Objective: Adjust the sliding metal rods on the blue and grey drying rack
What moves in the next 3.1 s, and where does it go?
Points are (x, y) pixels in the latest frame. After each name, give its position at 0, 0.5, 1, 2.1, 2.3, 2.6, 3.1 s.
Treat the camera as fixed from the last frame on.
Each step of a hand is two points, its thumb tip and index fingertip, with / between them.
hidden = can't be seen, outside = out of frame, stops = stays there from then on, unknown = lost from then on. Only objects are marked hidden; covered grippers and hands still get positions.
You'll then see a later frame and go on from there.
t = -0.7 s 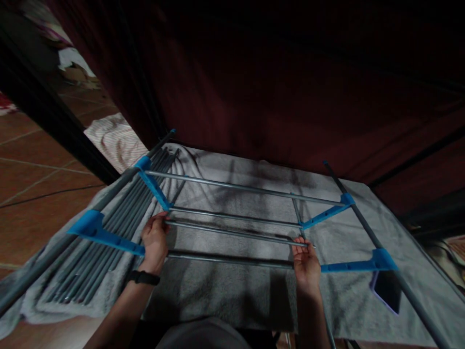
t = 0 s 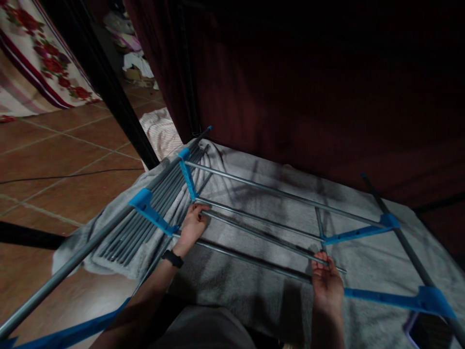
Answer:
left hand: (203, 217)/(209, 210) (202, 220)/(210, 212) (207, 219)/(215, 217) (210, 220)/(218, 219) (211, 221)/(218, 220) (203, 223)/(210, 219) (211, 222)/(213, 219)

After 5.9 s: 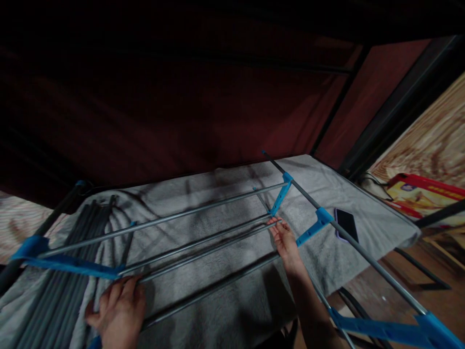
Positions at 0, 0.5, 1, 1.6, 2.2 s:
grey metal rod: (211, 250) (208, 256) (225, 240) (239, 185) (217, 260)
left hand: (141, 287)/(142, 276) (135, 292)/(142, 279) (138, 287)/(146, 274) (151, 274)/(155, 262) (130, 293)/(125, 278)
right hand: (277, 223)/(281, 222) (273, 227)/(276, 228) (223, 245)/(221, 241) (226, 214)/(225, 201) (206, 265)/(197, 262)

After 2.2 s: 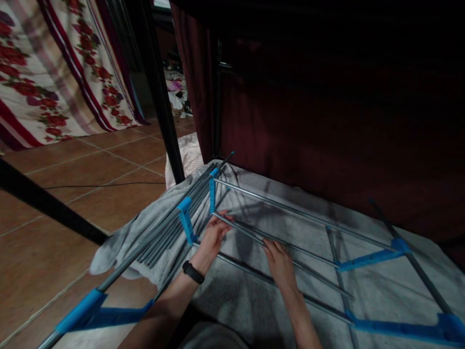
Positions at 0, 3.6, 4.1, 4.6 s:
grey metal rod: (280, 253) (272, 253) (271, 252) (266, 246)
left hand: (229, 224)/(226, 214) (220, 230)/(222, 229) (219, 230)/(223, 229) (219, 228)/(220, 225)

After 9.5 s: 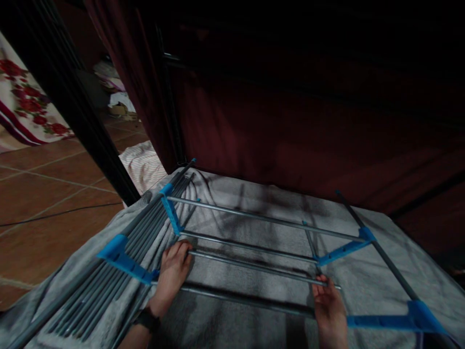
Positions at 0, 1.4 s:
right hand: (327, 280)/(328, 281) (329, 270)/(329, 275)

